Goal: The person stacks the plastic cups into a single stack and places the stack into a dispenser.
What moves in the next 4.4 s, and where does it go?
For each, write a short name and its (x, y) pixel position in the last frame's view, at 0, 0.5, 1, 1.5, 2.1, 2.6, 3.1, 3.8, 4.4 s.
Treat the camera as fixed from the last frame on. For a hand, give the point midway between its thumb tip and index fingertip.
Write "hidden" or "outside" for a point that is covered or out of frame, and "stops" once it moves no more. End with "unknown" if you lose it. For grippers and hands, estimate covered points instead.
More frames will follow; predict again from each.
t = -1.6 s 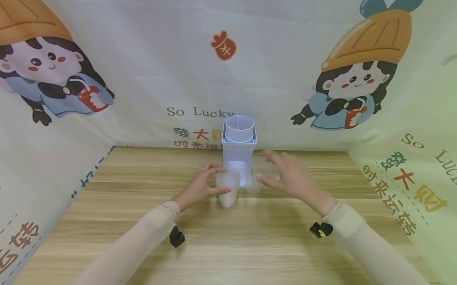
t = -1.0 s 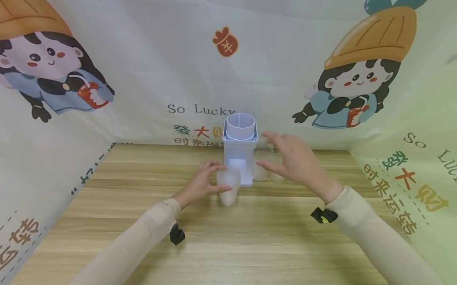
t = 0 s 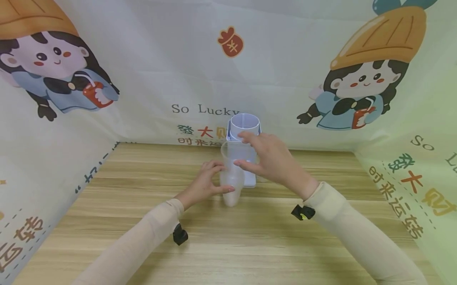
clear plastic cup: (234, 160) (234, 164) (233, 173) (233, 178) (232, 180) (232, 180) hidden hidden hidden
right hand: (231, 149) (231, 155) (230, 162) (228, 168) (228, 171) (228, 171) (231, 171) (247, 170) (263, 163)

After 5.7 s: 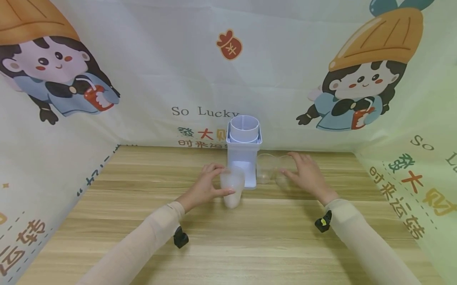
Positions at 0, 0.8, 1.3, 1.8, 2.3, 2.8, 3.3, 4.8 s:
clear plastic cup: (286, 171) (285, 176) (277, 181) (267, 184) (262, 183) (262, 178) (265, 165) (235, 162)
right hand: (275, 160) (276, 164) (266, 172) (255, 175) (250, 174) (251, 167) (253, 153) (227, 151)

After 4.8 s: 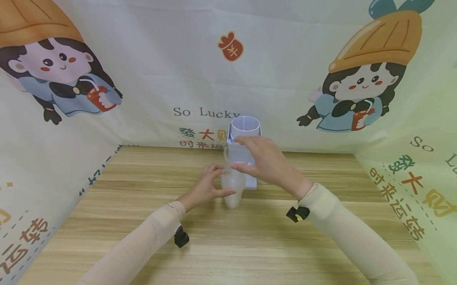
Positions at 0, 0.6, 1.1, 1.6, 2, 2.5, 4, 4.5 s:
clear plastic cup: (236, 162) (234, 169) (233, 176) (233, 180) (232, 181) (233, 181) hidden hidden
right hand: (228, 151) (226, 161) (225, 166) (224, 170) (224, 172) (224, 174) (253, 166) (255, 160)

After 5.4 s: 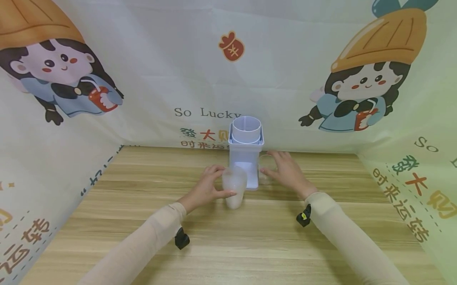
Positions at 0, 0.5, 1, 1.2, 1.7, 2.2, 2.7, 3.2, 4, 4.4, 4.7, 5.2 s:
clear plastic cup: (267, 169) (267, 169) (272, 172) (274, 175) (274, 185) (272, 188) (263, 187) (262, 184) (266, 168) (263, 162) (244, 161) (234, 164)
right hand: (256, 159) (257, 159) (263, 162) (265, 164) (263, 175) (262, 176) (253, 176) (252, 172) (254, 155) (250, 151) (238, 150) (227, 152)

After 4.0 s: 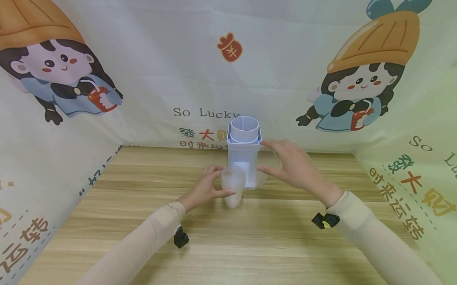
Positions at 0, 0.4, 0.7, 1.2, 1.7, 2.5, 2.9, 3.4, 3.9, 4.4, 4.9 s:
stack of translucent plastic cups: (233, 188) (233, 188) (233, 188) (233, 188) (233, 189) (233, 189) (233, 189) (233, 189) (234, 187) (240, 178) (243, 168)
clear plastic cup: (264, 166) (261, 160) (243, 159) (234, 162) (233, 171) (233, 178) (233, 180) (233, 180) hidden hidden hidden
left hand: (226, 180) (226, 180) (226, 180) (226, 180) (226, 180) (227, 179) (226, 180) (226, 180) (226, 182) (232, 175) (233, 166)
right hand: (252, 155) (248, 150) (236, 149) (225, 151) (224, 160) (224, 169) (224, 171) (226, 171) (229, 172) (236, 163) (242, 152)

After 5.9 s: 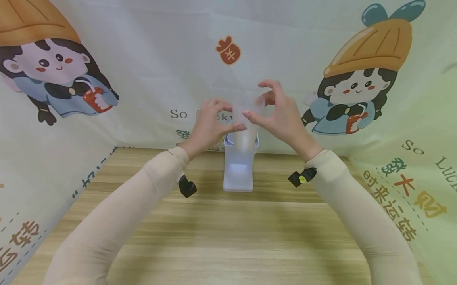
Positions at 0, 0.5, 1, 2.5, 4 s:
stack of translucent plastic cups: (246, 123) (247, 104) (244, 109) (243, 127) (242, 126)
left hand: (234, 121) (235, 102) (232, 109) (230, 126) (229, 125)
right hand: (246, 103) (247, 83) (242, 92) (238, 116) (244, 119)

